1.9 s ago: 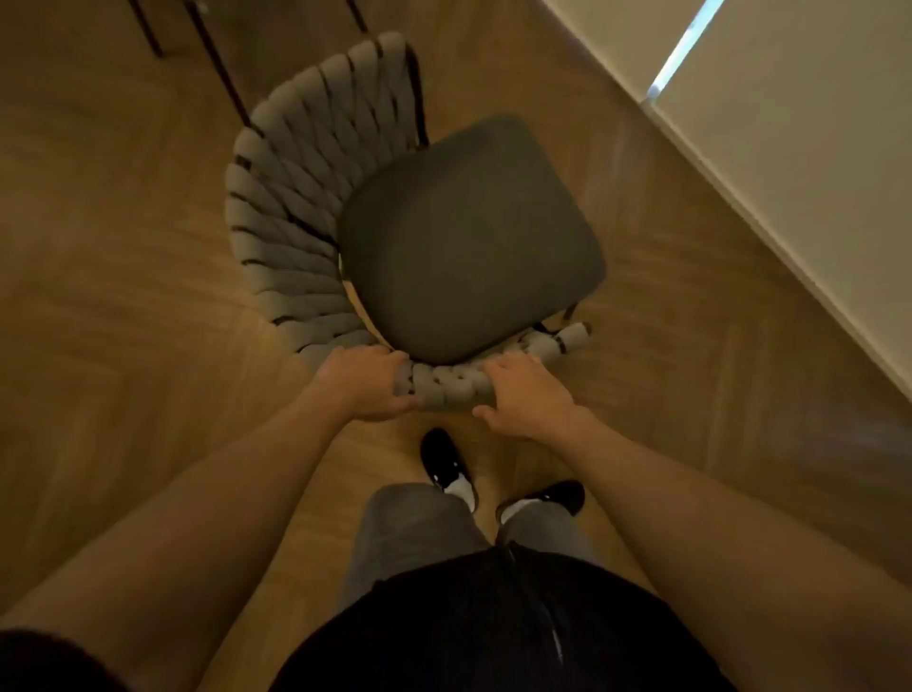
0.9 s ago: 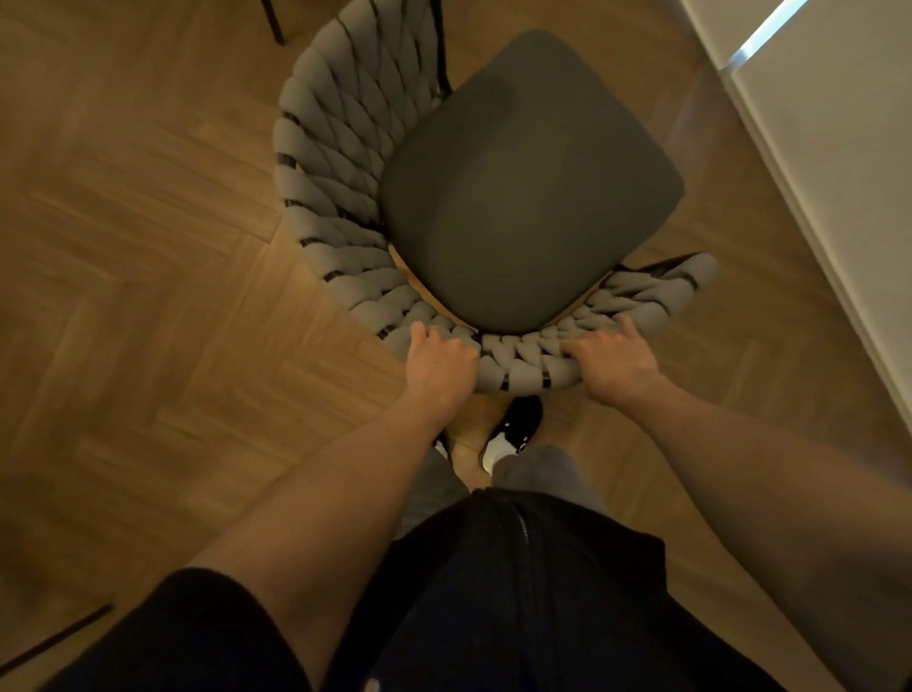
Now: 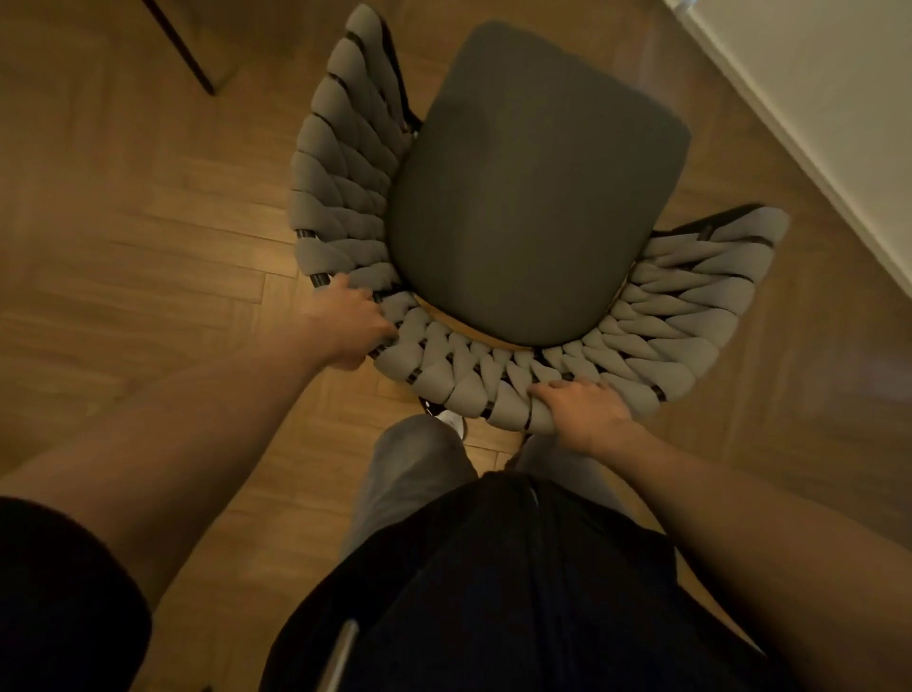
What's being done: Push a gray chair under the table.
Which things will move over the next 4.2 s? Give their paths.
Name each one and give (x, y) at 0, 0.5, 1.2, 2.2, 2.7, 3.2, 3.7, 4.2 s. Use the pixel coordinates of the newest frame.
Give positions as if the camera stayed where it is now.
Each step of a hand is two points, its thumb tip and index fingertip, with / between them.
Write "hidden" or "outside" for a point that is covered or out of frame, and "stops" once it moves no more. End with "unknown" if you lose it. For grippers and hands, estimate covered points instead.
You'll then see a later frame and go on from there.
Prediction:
woven chair with gray seat: (513, 228) (463, 208) (356, 182) (194, 206) (192, 184) (181, 206) (22, 286) outside
left hand: (367, 345)/(392, 333) (376, 369)/(383, 359) (390, 372)/(393, 355) (386, 273)/(368, 271) (388, 219)/(367, 242) (351, 272)/(364, 302) (188, 331)/(184, 351) (4, 396)/(17, 413)
right hand: (551, 433)/(530, 389) (581, 373)/(541, 344) (551, 241)/(505, 245) (342, 70)/(331, 121) (302, 18)/(229, 41) (279, 65)/(273, 34) (120, 129)/(116, 102) outside

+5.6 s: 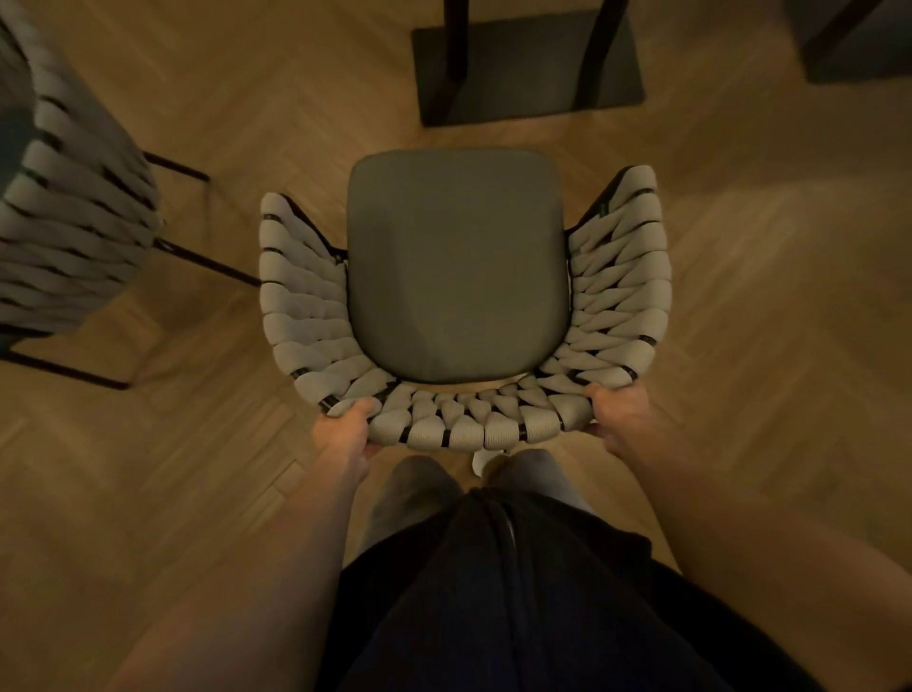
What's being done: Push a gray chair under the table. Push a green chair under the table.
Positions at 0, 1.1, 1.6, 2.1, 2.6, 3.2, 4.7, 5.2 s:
woven chair with gray seat: (462, 293) (457, 104) (453, 101) (474, 95) (474, 95) (474, 95) hidden hidden
left hand: (379, 404)/(361, 405) (385, 162)/(368, 175) (379, 153)/(361, 166) (435, 199)/(432, 205) (565, 274)/(558, 278) (713, 460)/(705, 453) outside outside
right hand: (586, 388)/(599, 372) (565, 135)/(575, 124) (560, 131)/(566, 130) (583, 190)/(579, 191) (633, 334)/(635, 340) (702, 594)/(695, 590) outside outside

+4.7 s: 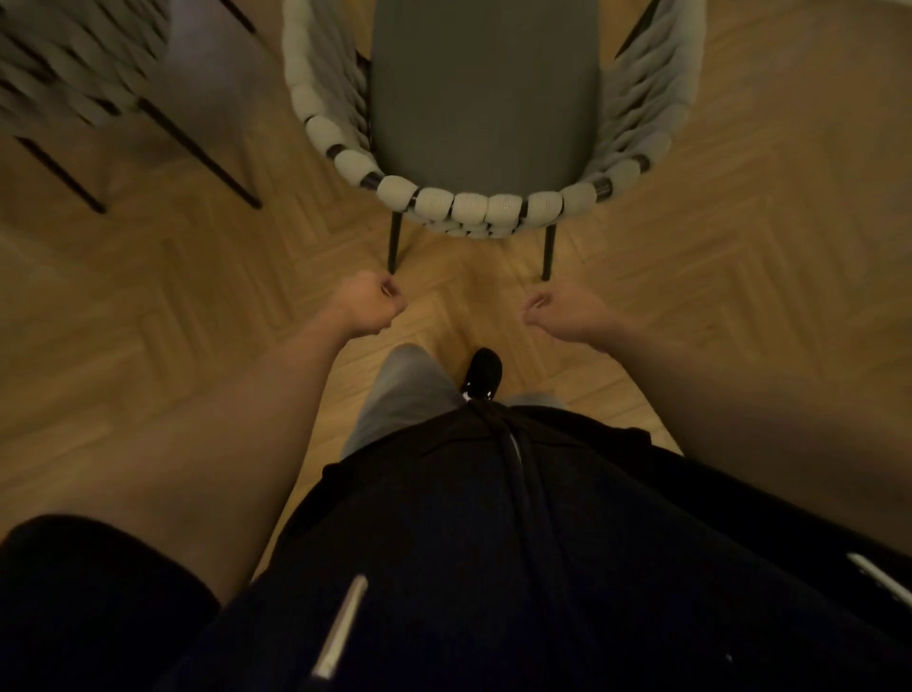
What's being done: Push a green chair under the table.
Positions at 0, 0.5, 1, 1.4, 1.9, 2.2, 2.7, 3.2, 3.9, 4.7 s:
woven chair with olive-green seat: (487, 107) (482, 121) (485, 131) (459, 148) (396, 178) (365, 210) (343, 284) (346, 335) (360, 351) (356, 356)
left hand: (401, 298)/(401, 303) (399, 222)/(408, 182) (374, 198)/(406, 197) (407, 258)/(433, 239) (430, 292)/(438, 263) (455, 305)/(450, 281) (502, 298)/(476, 278) (499, 271)/(470, 270) (493, 214)/(457, 235) (463, 234)/(489, 268)
right hand: (520, 312)/(518, 315) (554, 223)/(547, 186) (564, 223)/(539, 199) (600, 206)/(556, 193) (571, 148)/(519, 164) (542, 124)/(496, 157) (471, 100)/(446, 155) (394, 115)/(389, 172) (323, 116)/(343, 173) (299, 163)/(281, 170)

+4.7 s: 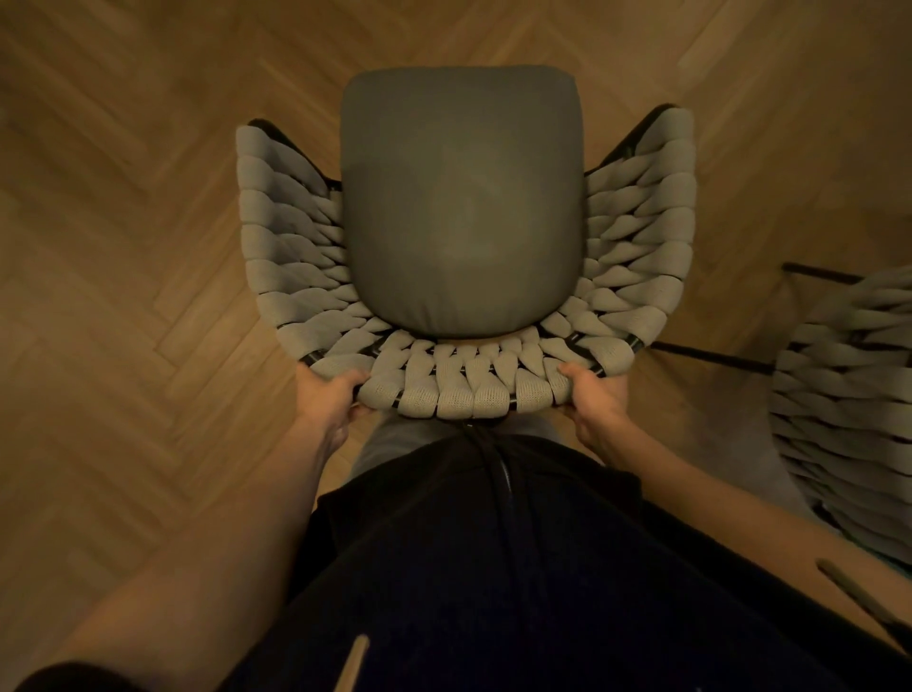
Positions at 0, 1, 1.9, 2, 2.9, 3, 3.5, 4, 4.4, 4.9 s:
woven chair with olive-green seat: (465, 240) outside outside outside outside outside outside outside outside outside
left hand: (368, 374)/(333, 357) (320, 60)/(285, 55) outside outside outside outside outside outside outside outside
right hand: (557, 364)/(579, 354) (518, 12)/(538, 14) outside outside outside outside outside outside outside outside

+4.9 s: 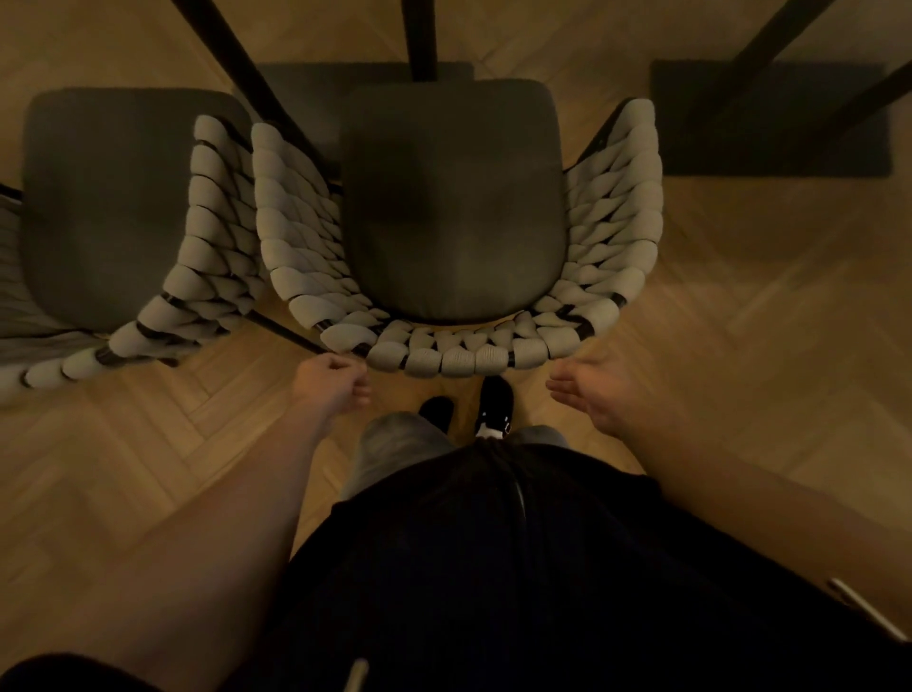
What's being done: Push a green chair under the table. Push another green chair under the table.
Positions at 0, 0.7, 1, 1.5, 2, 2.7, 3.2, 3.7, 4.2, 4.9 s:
left hand: (364, 370)/(361, 371) (524, 416)/(518, 419) (652, 514)/(643, 508) outside/(804, 680) outside outside outside outside outside outside
right hand: (556, 368)/(553, 369) (618, 564)/(616, 562) (678, 673)/(675, 668) outside outside outside outside outside outside outside

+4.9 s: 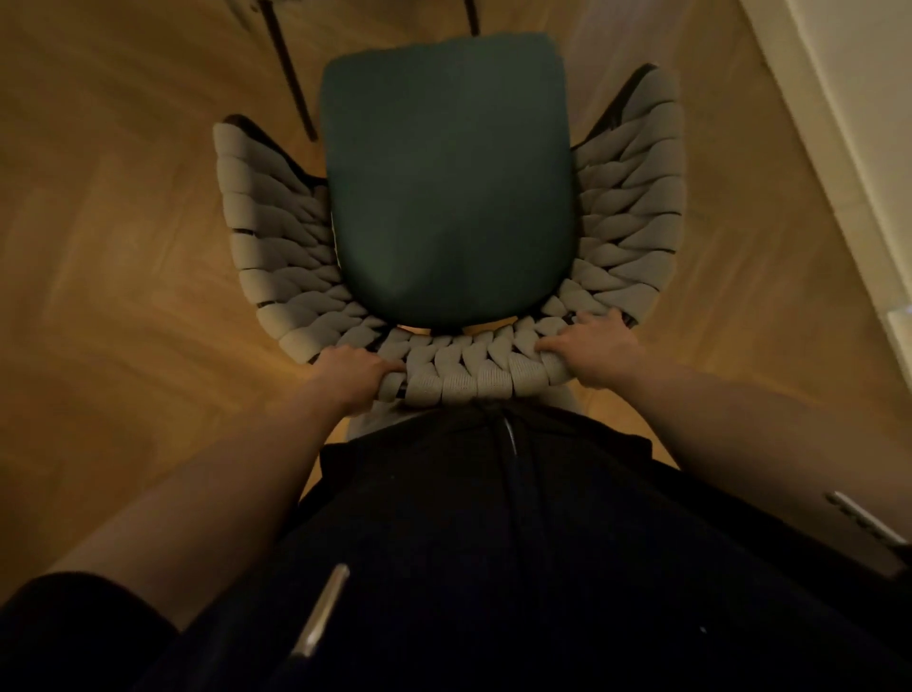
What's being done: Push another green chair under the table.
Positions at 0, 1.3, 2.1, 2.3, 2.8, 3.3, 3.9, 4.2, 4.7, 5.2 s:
woven chair with teal-green seat: (453, 217) (341, 346) (350, 367) (354, 368) (311, 391) (214, 439) (80, 511) (34, 546) outside outside
left hand: (374, 382)/(411, 361) (491, 436)/(466, 408) (507, 410)/(470, 461) (493, 417)/(498, 452) (429, 461)/(432, 492) (279, 549)/(291, 580) (69, 644)/(95, 663) outside outside outside
right hand: (572, 358)/(539, 340) (463, 240)/(442, 275) (392, 205)/(337, 195) (399, 220)/(390, 191) (332, 257)/(314, 232) (191, 338)/(188, 316) outside outside outside outside

